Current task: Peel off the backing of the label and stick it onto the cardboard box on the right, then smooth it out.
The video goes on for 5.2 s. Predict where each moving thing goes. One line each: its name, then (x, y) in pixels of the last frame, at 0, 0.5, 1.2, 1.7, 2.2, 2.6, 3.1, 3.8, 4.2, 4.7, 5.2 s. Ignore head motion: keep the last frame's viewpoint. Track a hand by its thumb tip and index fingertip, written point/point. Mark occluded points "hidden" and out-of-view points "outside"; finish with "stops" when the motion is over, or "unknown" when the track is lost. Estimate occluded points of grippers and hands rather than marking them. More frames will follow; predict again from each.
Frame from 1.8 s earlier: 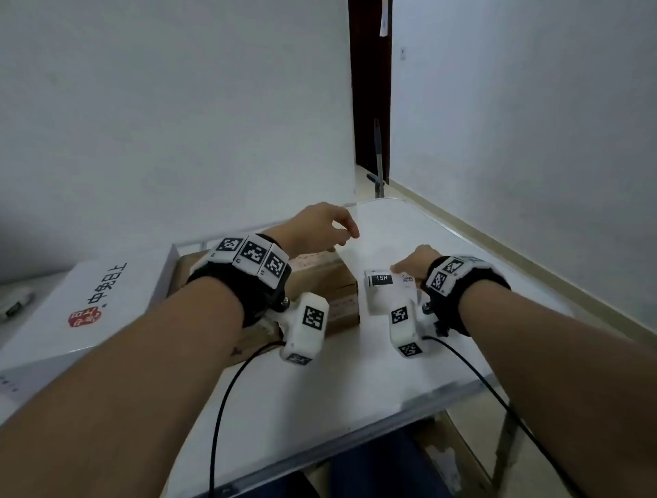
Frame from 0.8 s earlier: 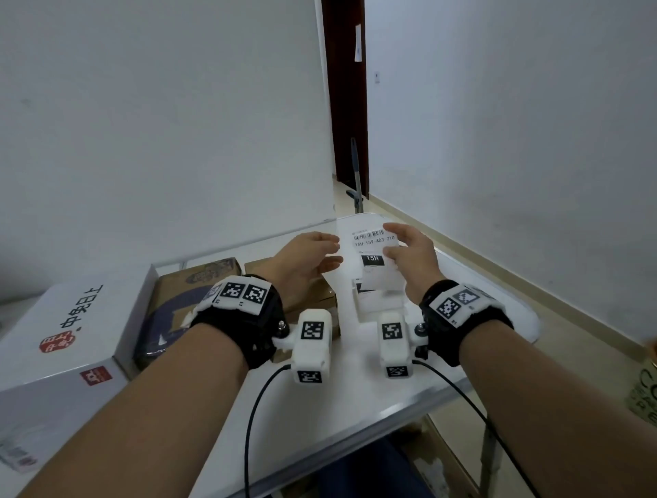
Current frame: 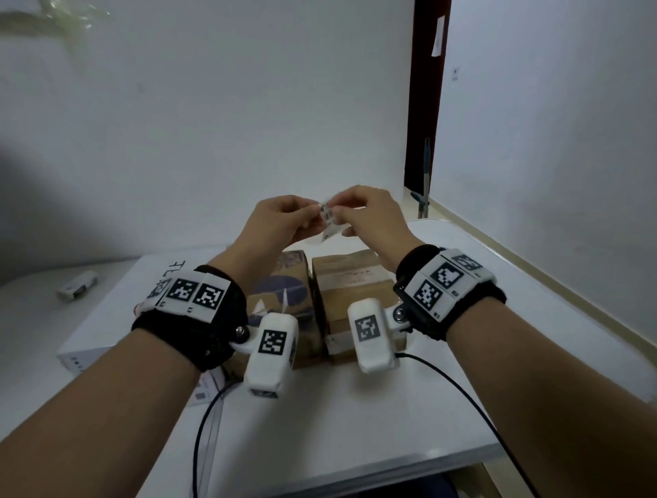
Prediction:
white printed shipping label: (330, 221) (309, 264) (310, 274) (306, 279) (303, 284) (302, 286) (303, 290) (304, 286) (344, 239) (358, 238) (354, 235)
translucent label backing sheet: hidden hidden hidden hidden hidden hidden hidden hidden (303, 246) (254, 218) hidden
left hand: (317, 209)/(321, 213) (316, 233)/(323, 231) (317, 237)/(324, 243) (320, 240)/(324, 248) (320, 245)/(323, 252) (321, 247)/(325, 255) (326, 249)/(327, 258) (318, 253)/(323, 261) (278, 234)/(277, 231) (242, 216)/(244, 212) (269, 206)/(271, 189)
right hand: (339, 207)/(332, 202) (325, 226)/(317, 217) (325, 233)/(323, 233) (329, 239)/(325, 239) (329, 245)/(328, 247) (333, 249)/(328, 251) (334, 250)/(328, 253) (334, 253)/(328, 256) (372, 244)/(370, 245) (391, 239)/(389, 238) (379, 230)/(377, 229)

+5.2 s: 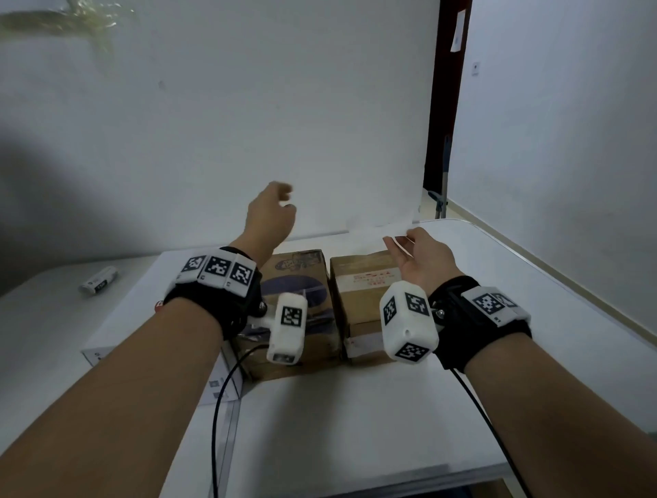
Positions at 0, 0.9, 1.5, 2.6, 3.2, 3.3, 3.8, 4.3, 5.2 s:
white printed shipping label: (376, 236) (384, 229) (390, 276) (391, 287) (391, 286) (392, 286) (393, 288) stops
left hand: (289, 205)/(291, 187) (370, 213)/(362, 214) (373, 282)/(359, 259) (373, 294)/(377, 290) (374, 294)/(378, 293) (374, 294)/(378, 292) (373, 296)/(377, 295) (373, 296)/(377, 294) (373, 298)/(364, 273)
right hand: (402, 231)/(399, 230) (411, 212)/(403, 213) (401, 257)/(392, 246) (405, 280)/(394, 263) (398, 287)/(389, 264) (397, 287)/(389, 264) (397, 291)/(390, 267) (398, 292)/(390, 270) (412, 286)/(402, 262)

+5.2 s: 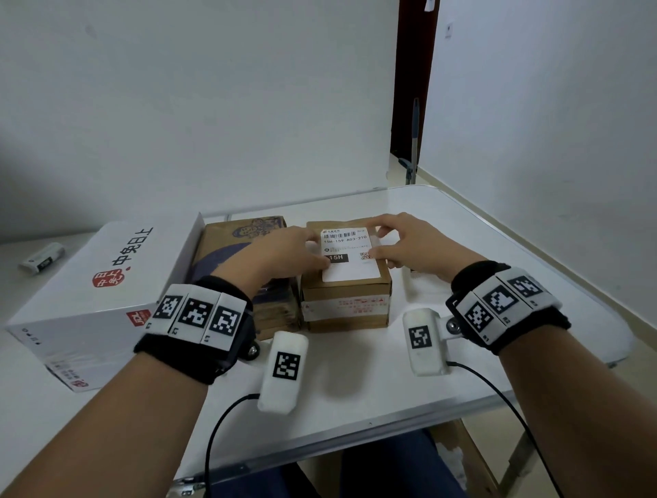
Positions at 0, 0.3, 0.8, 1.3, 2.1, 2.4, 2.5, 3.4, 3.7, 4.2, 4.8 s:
white printed shipping label: (349, 255) (352, 253) (353, 257) (355, 256) (356, 258) (360, 275) (361, 279) (363, 279) (363, 277) (366, 275) (366, 263)
small taped brown cardboard box: (346, 276) (346, 276) (346, 276) (346, 276) (349, 277) (359, 298) (360, 300) (357, 303) (359, 302) (363, 300) (361, 284)
left hand: (330, 260)/(323, 236) (334, 256)/(322, 240) (334, 261)/(319, 249) (335, 260)/(320, 244) (334, 263)/(325, 239) (341, 273)/(342, 244) (355, 273)/(335, 256) (356, 276)/(332, 273) (357, 277)/(335, 277) (358, 276)/(335, 277) (360, 263)/(350, 237)
right hand: (370, 247)/(362, 224) (347, 229)/(338, 221) (340, 238)/(340, 220) (356, 229)/(358, 215) (391, 223)/(384, 213) (358, 232)/(354, 210) (350, 240)/(346, 216) (348, 244)/(346, 224) (369, 237)/(370, 220) (386, 237)/(386, 223) (364, 236)/(360, 218)

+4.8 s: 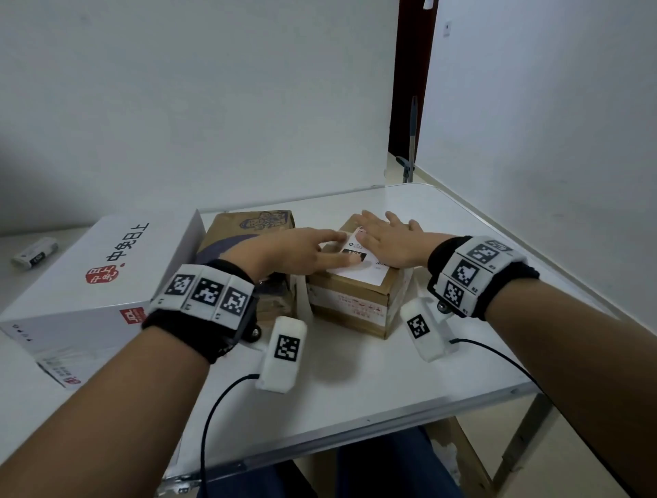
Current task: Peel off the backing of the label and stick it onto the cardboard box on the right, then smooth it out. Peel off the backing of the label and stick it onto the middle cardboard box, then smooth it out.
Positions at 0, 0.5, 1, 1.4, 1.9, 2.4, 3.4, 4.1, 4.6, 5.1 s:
white printed shipping label: (363, 260) (361, 254) (364, 251) (363, 241) (363, 238) (350, 236) (369, 235) (368, 230) stops
white printed shipping label: (444, 269) (444, 269) (444, 269) (444, 269) (444, 269) (444, 269) (444, 269) (477, 259) (487, 254) (385, 160)
small taped brown cardboard box: (358, 281) (357, 274) (359, 271) (361, 262) (364, 261) (358, 260) (364, 259) stops
left hand: (357, 260)/(348, 234) (342, 286)/(338, 232) (345, 286)/(339, 232) (362, 276)/(338, 252) (353, 273)/(331, 240) (353, 275)/(328, 255) (360, 268)/(330, 214) (394, 204)/(392, 190) (402, 208)/(403, 198) (328, 168)/(339, 186)
right hand: (362, 233)/(358, 215) (358, 239)/(358, 216) (362, 255)/(360, 229) (383, 243)/(382, 219) (367, 224)/(369, 204) (334, 235)/(340, 216) (425, 226)/(434, 213) (468, 248)/(467, 233) (482, 240)/(468, 228) (380, 184)/(364, 157)

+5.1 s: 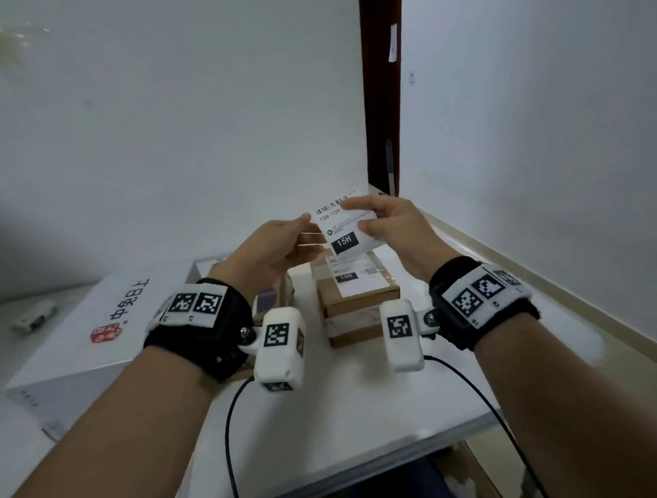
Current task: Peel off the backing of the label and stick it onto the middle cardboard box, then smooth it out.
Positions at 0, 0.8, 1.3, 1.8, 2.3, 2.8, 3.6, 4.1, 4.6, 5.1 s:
white printed shipping label: (346, 226) (240, 254) (241, 272) (240, 276) (241, 278) (232, 292) (237, 297) (248, 264) (250, 242) (240, 242)
translucent label backing sheet: hidden hidden hidden hidden hidden hidden hidden (232, 294) (216, 266) (163, 246)
left hand: (312, 217)/(324, 231) (221, 257)/(230, 261) (226, 264)/(237, 265) (230, 266)/(237, 270) (228, 264)/(227, 274) (234, 257)/(240, 262) (243, 260)/(248, 266) (222, 257)/(227, 261) (191, 252)/(188, 254) (133, 243)/(132, 239)
right hand: (359, 227)/(343, 206) (242, 245)/(232, 219) (239, 251)/(239, 253) (240, 253)/(239, 255) (236, 252)/(236, 241) (244, 256)/(242, 257) (256, 253)/(251, 259) (268, 251)/(269, 242) (279, 245)/(273, 239) (281, 248)/(274, 239)

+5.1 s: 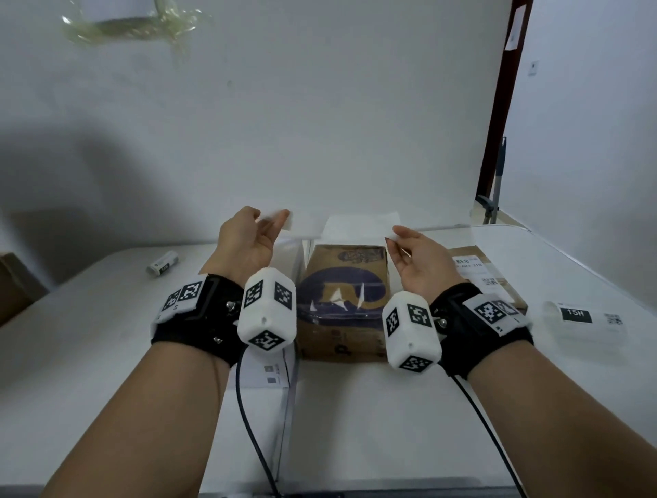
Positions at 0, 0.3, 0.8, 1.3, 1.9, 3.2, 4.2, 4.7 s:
white printed shipping label: (360, 227) (363, 232) (366, 232) (385, 229) (371, 242) (358, 278) stops
translucent label backing sheet: (287, 220) (250, 216) hidden hidden hidden hidden hidden hidden
left hand: (263, 214)/(265, 210) (253, 209)/(247, 205) (298, 201)/(307, 180) (370, 229)/(369, 226) (356, 236)/(349, 232) (339, 276)/(346, 273) (343, 274)/(345, 269) (345, 277)/(346, 269)
right hand: (396, 239)/(393, 229) (389, 239)/(385, 228) (392, 232)/(387, 222) (411, 217)/(404, 208) (396, 226)/(385, 214) (377, 262)/(369, 253) (370, 265)/(364, 250) (370, 268)/(368, 252)

